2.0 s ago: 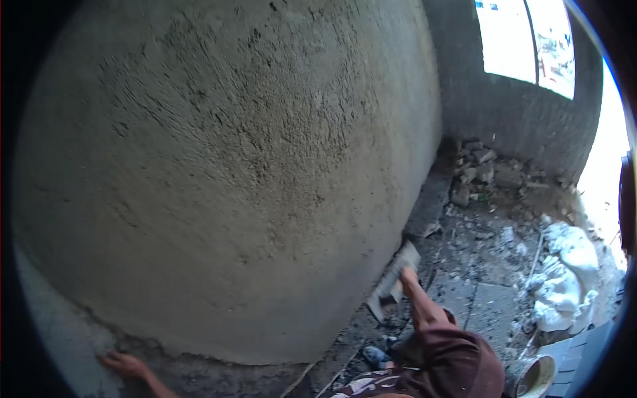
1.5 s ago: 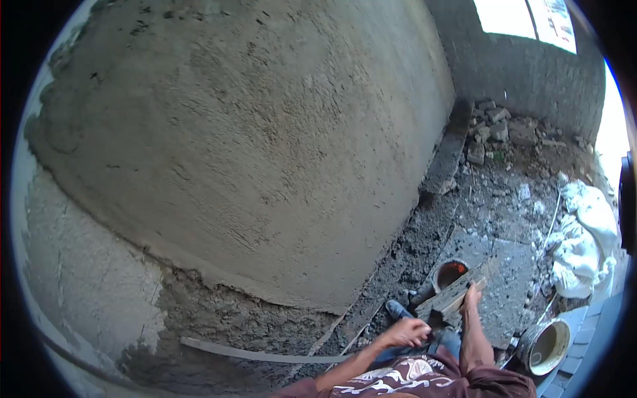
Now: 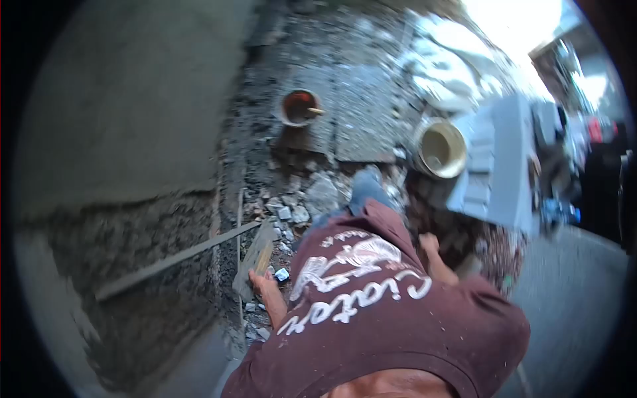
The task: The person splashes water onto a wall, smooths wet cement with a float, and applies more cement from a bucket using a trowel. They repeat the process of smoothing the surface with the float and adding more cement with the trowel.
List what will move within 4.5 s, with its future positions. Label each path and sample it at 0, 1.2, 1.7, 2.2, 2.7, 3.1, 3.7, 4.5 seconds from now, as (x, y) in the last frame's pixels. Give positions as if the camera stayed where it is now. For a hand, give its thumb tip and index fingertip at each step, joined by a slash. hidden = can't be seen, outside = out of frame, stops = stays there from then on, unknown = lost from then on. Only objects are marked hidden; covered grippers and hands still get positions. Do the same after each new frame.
wooden plastering float: (256, 261) hidden hidden (303, 179) (251, 203) (266, 194) (311, 82) (109, 81)
small clear plastic cup: hidden hidden hidden hidden (103, 14) (325, 70) hidden hidden

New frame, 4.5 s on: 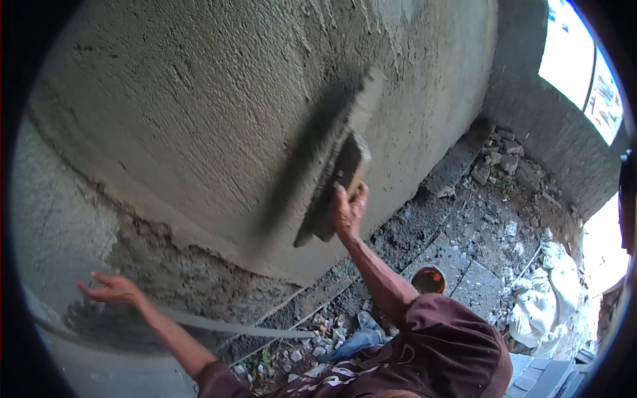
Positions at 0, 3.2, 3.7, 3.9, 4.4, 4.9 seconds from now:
wooden plastering float: (340, 164) hidden hidden hidden (384, 53) (382, 170)

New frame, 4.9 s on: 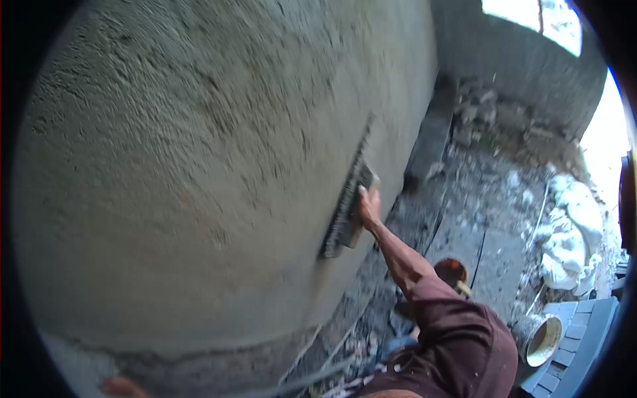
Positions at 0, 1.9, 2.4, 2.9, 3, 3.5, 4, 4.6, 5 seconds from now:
wooden plastering float: (353, 194) hidden hidden hidden (313, 229) (308, 227) (502, 315) (495, 322) (495, 322)
orange cement bucket: (450, 274) (450, 274) (450, 274) (450, 274) (450, 274) (450, 274) (450, 274) (461, 290) (472, 313)
wooden-handled trowel: (462, 287) (462, 287) (462, 287) (462, 287) (462, 287) (462, 287) (462, 287) (463, 300) (481, 316)

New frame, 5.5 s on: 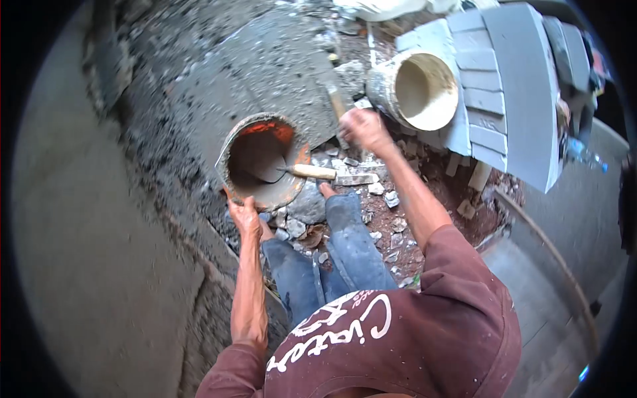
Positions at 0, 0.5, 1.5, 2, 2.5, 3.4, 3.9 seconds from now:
orange cement bucket: (263, 161) (336, 101) (311, 120) (259, 200) (238, 240) (240, 282) (219, 289)
wooden-handled trowel: (296, 170) (296, 170) (340, 100) (293, 161) (263, 181) (276, 225) (264, 252)
left hand: (251, 195)/(237, 181) (316, 124)/(307, 112) (292, 153)/(281, 140) (243, 231)/(220, 224) (234, 269)/(199, 255) (234, 298)/(202, 296) (226, 309)/(196, 297)
right hand: (347, 118)/(347, 119) (411, 90)/(409, 91) (346, 102)/(352, 100) (289, 181)/(287, 163) (257, 202)/(263, 176) (272, 229)/(277, 211) (265, 265)/(273, 252)

